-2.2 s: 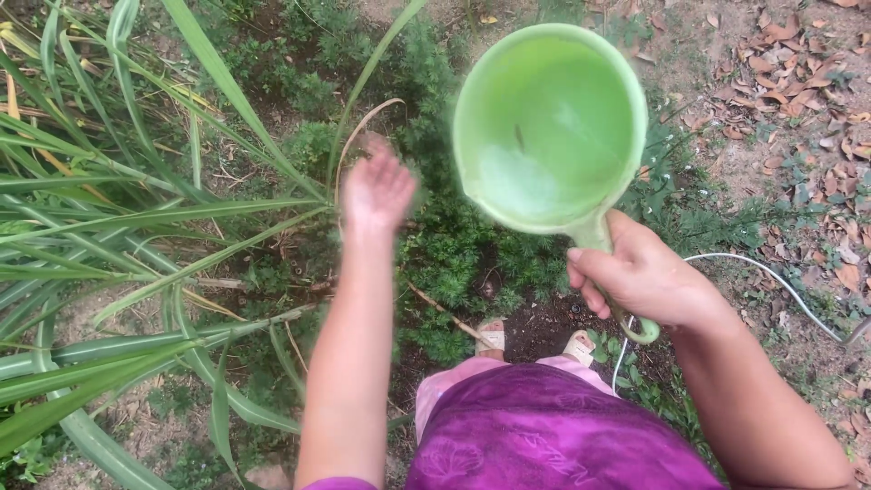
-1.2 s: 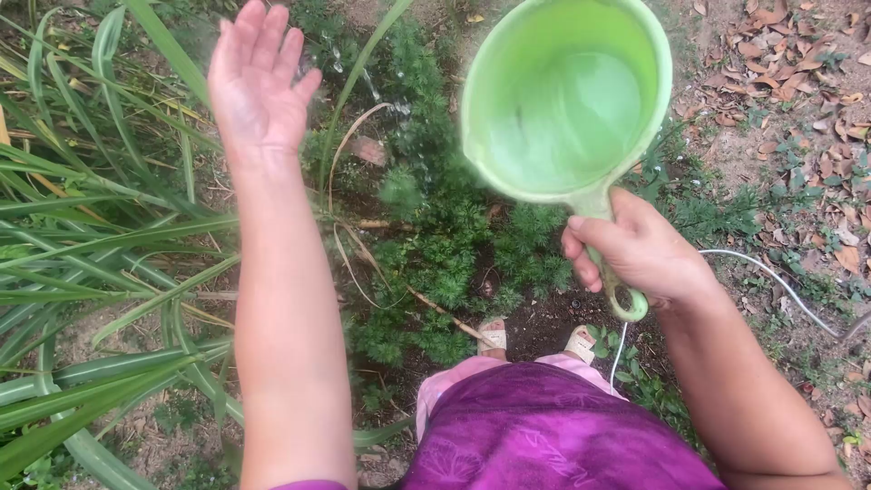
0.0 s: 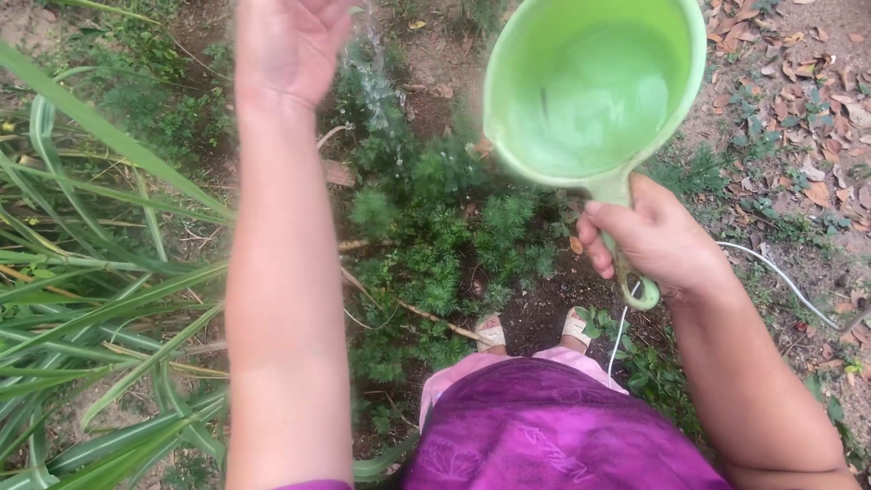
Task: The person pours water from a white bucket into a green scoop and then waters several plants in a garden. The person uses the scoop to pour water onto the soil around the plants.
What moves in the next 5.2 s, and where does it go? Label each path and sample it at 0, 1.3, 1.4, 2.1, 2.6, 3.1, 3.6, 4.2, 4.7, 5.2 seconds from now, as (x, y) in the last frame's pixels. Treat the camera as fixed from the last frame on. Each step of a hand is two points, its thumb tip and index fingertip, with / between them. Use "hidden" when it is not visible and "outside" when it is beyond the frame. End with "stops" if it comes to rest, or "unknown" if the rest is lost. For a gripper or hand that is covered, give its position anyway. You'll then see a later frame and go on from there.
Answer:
green plastic water scoop: (595, 93) (564, 94) (564, 92) (452, 165) (441, 184) (349, 190) (448, 187) (372, 134) (529, 61) outside
left hand: outside (337, 60)/(342, 53) (368, 72)/(366, 63) (435, 197)/(389, 134) (421, 232)/(353, 168) (329, 224)/(284, 185) (424, 227)/(360, 168) (337, 171)/(316, 136) (507, 80)/(448, 37) outside
right hand: (585, 206)/(586, 231) (559, 208)/(553, 204) (555, 204)/(544, 198) (532, 186)/(509, 209) (488, 171)/(474, 189) (517, 122)/(503, 150) (494, 177)/(481, 196) outside/(572, 17) (629, 59)/(614, 76) outside

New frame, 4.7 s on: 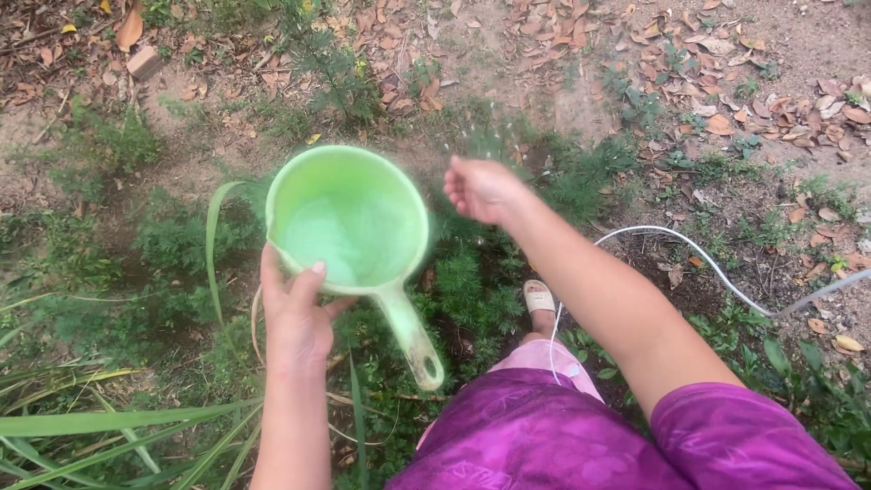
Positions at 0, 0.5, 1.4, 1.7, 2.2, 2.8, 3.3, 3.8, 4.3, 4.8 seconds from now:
green plastic water scoop: (350, 227) (372, 111) (425, 96) (375, 120) (421, 113) (470, 74) (498, 104) (551, 71) (459, 105) (456, 67)
left hand: (326, 267)/(276, 235) (365, 135)/(295, 126) (416, 124)/(348, 109) (356, 140)/(321, 142) (411, 132)/(348, 120) (456, 92)/(405, 82) (480, 122)/(436, 97) (535, 110)/(461, 69) (439, 123)/(404, 112) (469, 125)/(380, 71)
right hand: (456, 156)/(449, 176) (437, 76)/(452, 105) (457, 68)/(455, 93) (450, 29)/(447, 53) (514, 67)/(505, 84) (581, 46)/(574, 75) (699, 39)/(680, 55) (598, 75)/(588, 97) (669, 8)/(648, 32) (479, 96)/(476, 117)

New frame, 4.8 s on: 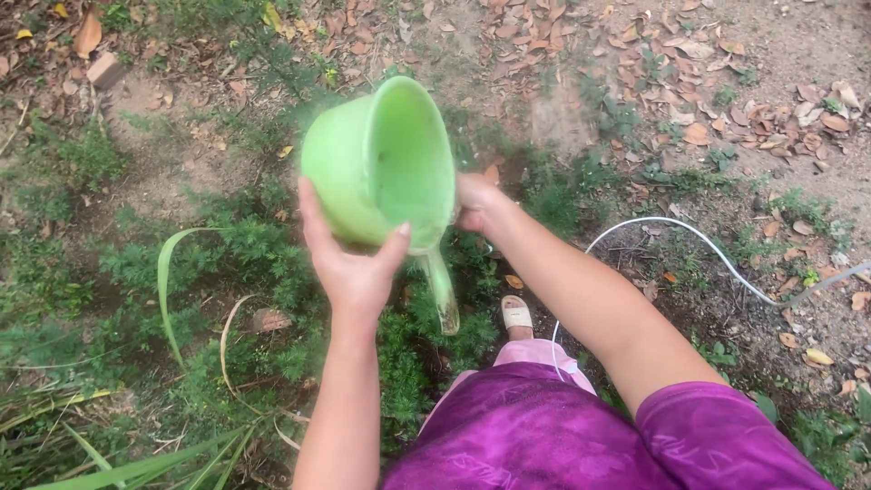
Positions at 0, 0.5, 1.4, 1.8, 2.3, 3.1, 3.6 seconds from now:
green plastic water scoop: (381, 173) (261, 243) (302, 212) (215, 277) (322, 251) (266, 241) (334, 221)
left hand: (398, 234)/(297, 183) (234, 279)/(226, 279) (306, 258)/(216, 243) (196, 324)/(162, 328) (329, 293)/(247, 273) (242, 296)/(232, 274) (304, 269)/(288, 238)
right hand: (428, 162)/(426, 182) (369, 72)/(378, 105) (364, 179)/(378, 208) (377, 119)/(375, 145) (428, 183)/(420, 198) (412, 95)/(419, 134) (569, 158)/(581, 160)

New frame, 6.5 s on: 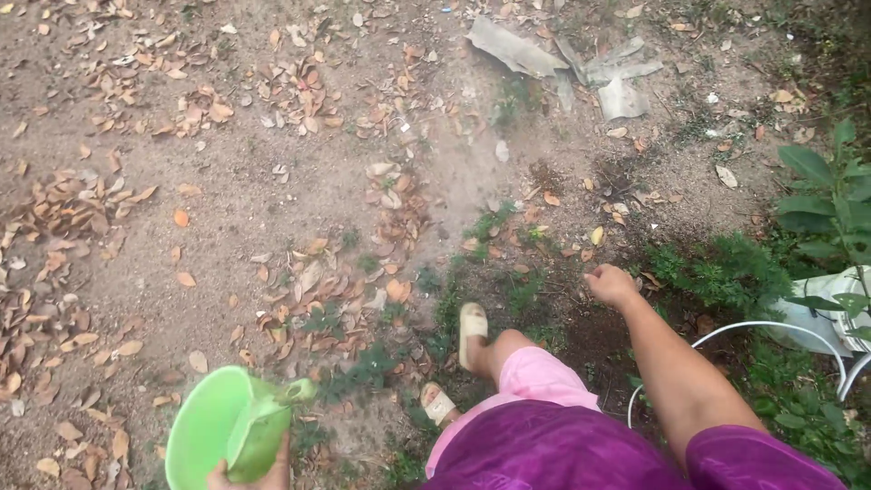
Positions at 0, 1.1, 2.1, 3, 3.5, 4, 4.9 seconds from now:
green plastic water scoop: (229, 429) (362, 189) outside outside outside outside outside
left hand: (231, 434)/(235, 428) (365, 190)/(365, 219) outside outside unknown
right hand: (583, 275)/(591, 278) (694, 5)/(688, 10) outside outside outside outside outside

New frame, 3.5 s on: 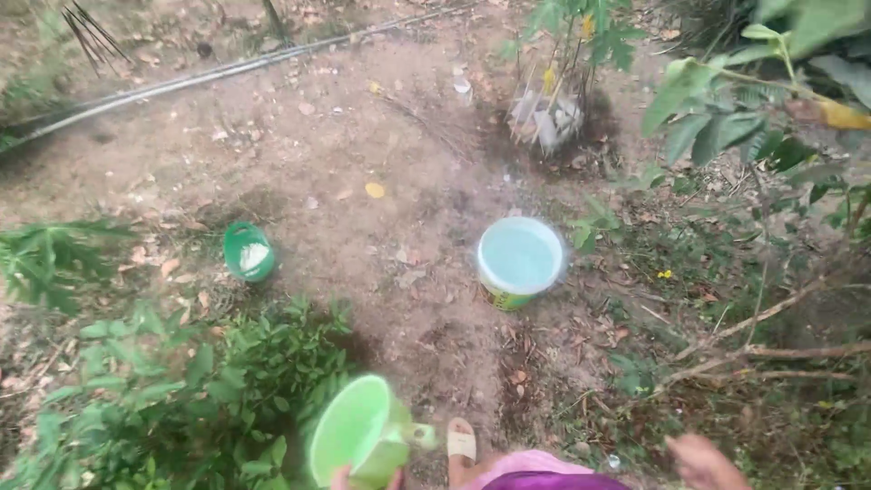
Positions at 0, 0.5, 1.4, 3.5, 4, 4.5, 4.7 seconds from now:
green plastic water scoop: (361, 440) (360, 305) (473, 119) (542, 234) (614, 117) (635, 43) (644, 12)
right hand: (658, 438)/(671, 452) (624, 304)/(623, 310) (469, 147)/(465, 155) (519, 251)/(522, 260) (584, 142)/(593, 142) (603, 65)/(611, 65) (612, 33)/(617, 35)

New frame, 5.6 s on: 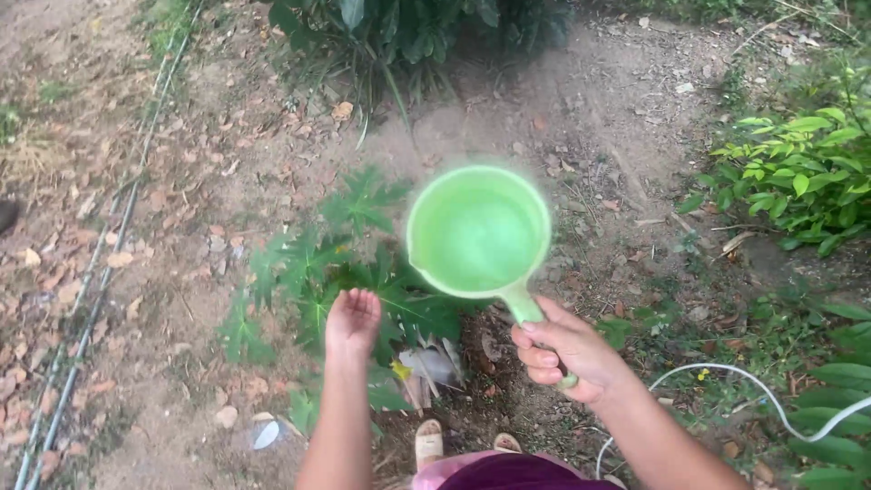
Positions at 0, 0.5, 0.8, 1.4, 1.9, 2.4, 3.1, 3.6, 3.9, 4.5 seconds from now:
green plastic water scoop: (480, 238) (343, 216) (348, 197) (438, 171) (373, 194) (424, 197) (392, 217) (407, 213) (447, 213) (418, 205)
left hand: (341, 293)/(348, 291) (296, 280)/(301, 274) (308, 230)/(308, 227) (292, 165)/(301, 176) (323, 245)/(334, 241) (306, 167)/(329, 174) (318, 246)/(336, 244) (313, 223)/(327, 217) (274, 125)/(295, 127) (317, 244)/(332, 241)
right hand: (522, 328)/(505, 296) (382, 291)/(381, 264) (378, 267)/(382, 249) (447, 250)/(447, 234) (395, 267)/(398, 252) (435, 272)/(435, 252) (420, 296)/(418, 269) (433, 280)/(429, 257) (462, 286)/(460, 262) (438, 285)/(434, 259)

